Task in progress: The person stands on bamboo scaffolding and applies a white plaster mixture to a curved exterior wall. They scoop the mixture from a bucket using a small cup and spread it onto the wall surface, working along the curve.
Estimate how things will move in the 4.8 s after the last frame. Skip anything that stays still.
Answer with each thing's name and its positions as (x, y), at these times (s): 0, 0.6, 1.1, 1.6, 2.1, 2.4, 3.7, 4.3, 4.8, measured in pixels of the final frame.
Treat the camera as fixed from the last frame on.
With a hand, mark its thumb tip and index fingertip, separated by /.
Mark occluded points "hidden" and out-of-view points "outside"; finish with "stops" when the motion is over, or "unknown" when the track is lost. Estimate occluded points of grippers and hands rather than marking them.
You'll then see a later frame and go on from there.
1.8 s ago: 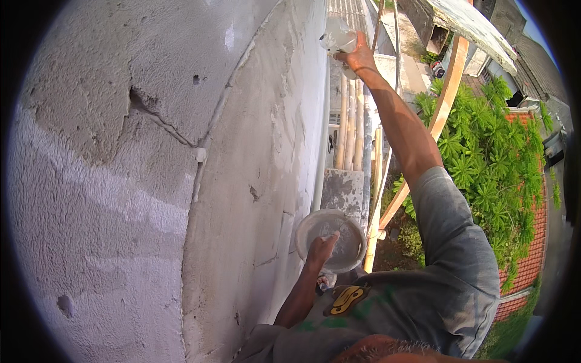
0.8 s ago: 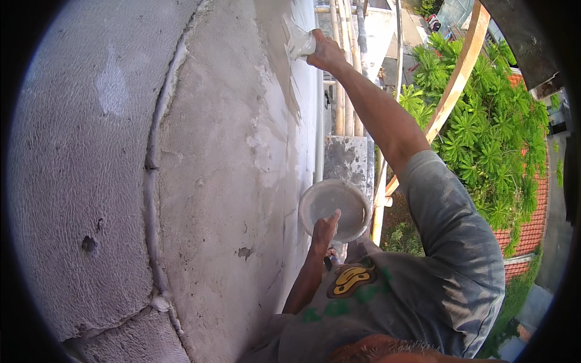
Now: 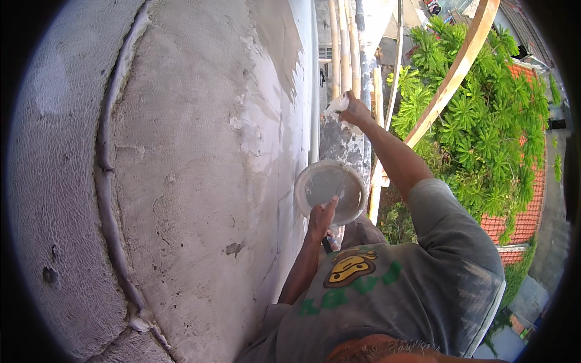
gray bucket with wire handle: (331, 192) (327, 197) (332, 207) (329, 213) (329, 214) (330, 214) (346, 215) (336, 205) (333, 209)
clear plastic cup: (339, 105) (326, 130) (282, 101) (328, 121) (303, 123) (323, 120) (338, 191) (349, 188) (337, 203)
left hand: (333, 197)/(332, 214) (336, 203)/(333, 213) (337, 207)/(336, 223) (334, 213)/(331, 229) (333, 216)/(330, 232) (333, 214)/(331, 230) (352, 211)/(348, 223) (341, 208)/(338, 221) (332, 211)/(329, 224)
right hand: (337, 117)/(344, 94) (324, 143)/(330, 118) (298, 111)/(285, 88) (327, 136)/(329, 110) (314, 128)/(306, 112) (322, 132)/(329, 108) (345, 203)/(351, 185) (349, 205)/(356, 198) (338, 215)/(343, 209)

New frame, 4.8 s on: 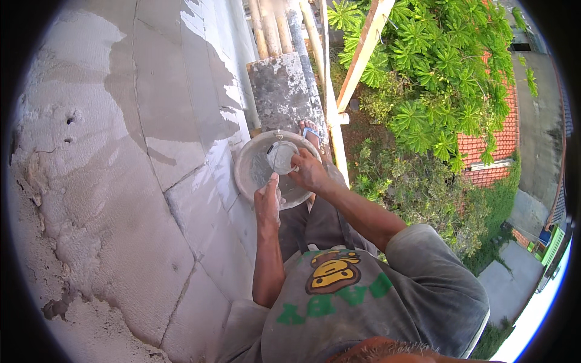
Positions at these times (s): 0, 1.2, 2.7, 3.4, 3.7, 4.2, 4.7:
gray bucket with wire handle: (274, 170) (269, 89) (257, 83) (250, 84) (252, 81) (255, 69) (253, 73)
clear plastic cup: (283, 158) (272, 104) hidden outside outside outside outside
left hand: (273, 173)/(275, 191) (273, 105)/(276, 122) (262, 89)/(271, 102) (260, 88)/(268, 105) (260, 84)/(269, 100) (263, 73)/(267, 86) (260, 78)/(267, 91)
right hand: (290, 172)/(294, 164) (270, 117)/(279, 90) unknown

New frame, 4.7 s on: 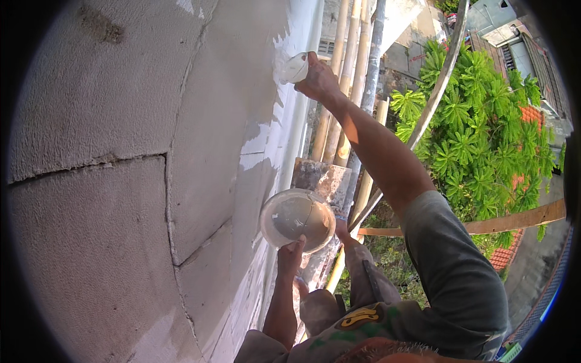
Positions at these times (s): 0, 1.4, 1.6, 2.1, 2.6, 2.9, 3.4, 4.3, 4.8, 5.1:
gray bucket with wire handle: (298, 221) (322, 141) (328, 127) (334, 110) (328, 83) (319, 76) (333, 54) (343, 21) (341, 4) (336, 6)
clear plastic cup: (296, 69) (426, 153) (419, 132) outside (371, 54) (323, 14) (346, 76) (347, 44) outside outside
left hand: (302, 238)/(302, 247) (323, 155)/(317, 166) (329, 140)/(326, 148) (336, 122)/(331, 132) (331, 97)/(330, 104) (328, 88)/(326, 97) (343, 68)/(342, 76) (350, 31)/(350, 37) (347, 9)/(347, 16) (347, 12)/(347, 19)
right hand: (296, 88)/(307, 62) (413, 165)/(427, 144) (410, 137)/(424, 121) outside (364, 61)/(376, 50) (328, 28)/(339, 13) (343, 81)/(354, 72) (348, 50)/(350, 38) outside outside

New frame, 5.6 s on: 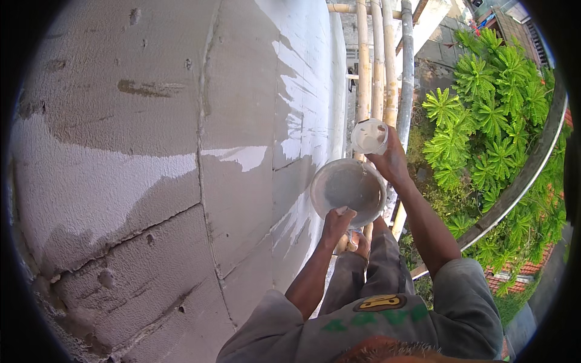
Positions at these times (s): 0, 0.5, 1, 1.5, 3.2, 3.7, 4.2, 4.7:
gray bucket with wire handle: (349, 192) (339, 196) (346, 183) (371, 171) (339, 196) (341, 195) (340, 202) (348, 211)
clear plastic cup: (370, 137) (326, 159) (374, 188) (362, 165) (372, 153) (329, 124) (374, 171) (343, 162)
left hand: (352, 212)/(351, 217) (348, 214)/(346, 218) (355, 207)/(353, 214) (378, 204)/(371, 213) (343, 222)/(344, 224) (343, 222)/(339, 226) (346, 231)/(345, 232) (349, 237)/(348, 237)
right hand: (363, 152)/(378, 125) (326, 172)/(335, 142) (367, 197)/(380, 178) (367, 174)/(373, 161) (366, 161)/(379, 149) (335, 137)/(341, 122) (370, 179)/(381, 162) (354, 174)/(354, 157)

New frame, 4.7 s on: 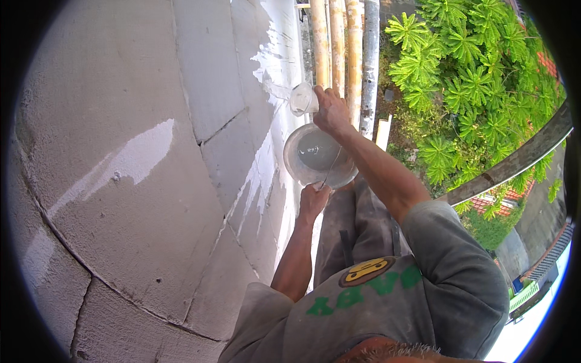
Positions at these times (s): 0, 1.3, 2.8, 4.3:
gray bucket with wire handle: (320, 156) (346, 139) (342, 159) (335, 157)
clear plastic cup: (304, 99) (332, 136) (356, 106) (315, 118)
left hand: (328, 187)/(326, 186) (361, 181)/(353, 187) (356, 195)/(353, 193) (351, 195)/(347, 194)
right hand: (320, 111)/(317, 90) (346, 140)/(337, 122) (360, 113)/(360, 95) (335, 116)/(326, 105)

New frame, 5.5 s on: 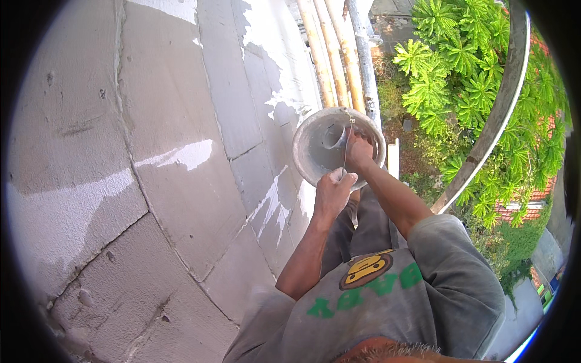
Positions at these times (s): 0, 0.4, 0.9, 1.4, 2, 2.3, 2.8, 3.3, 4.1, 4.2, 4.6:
gray bucket with wire handle: (338, 149) (340, 128) (326, 114) (319, 120) (318, 114) (317, 116) (315, 117) (314, 118) (310, 101) (311, 96) (323, 75)
clear plastic cup: (335, 138) (329, 122) (350, 119) (293, 25) (311, 60) (332, 64) (294, 63) (328, 52) (345, 77) (344, 92) (325, 89)
left hand: (351, 176)/(347, 187) (353, 158)/(344, 171) (336, 141)/(335, 152) (329, 143)/(329, 150) (328, 140)/(326, 149) (327, 142)/(326, 150) (323, 142)/(322, 147) (320, 142)/(321, 143) (318, 124)/(318, 132) (321, 119)/(321, 128) (333, 102)/(330, 110)
right hand: (347, 150)/(351, 132) (342, 130)/(345, 115) (350, 125)/(351, 108) (302, 38)/(307, 29) (312, 68)/(319, 58) (337, 70)/(342, 64) (304, 69)/(304, 57) (329, 58)/(336, 53) (343, 88)/(355, 66) (346, 104)/(359, 78) (337, 98)/(343, 80)

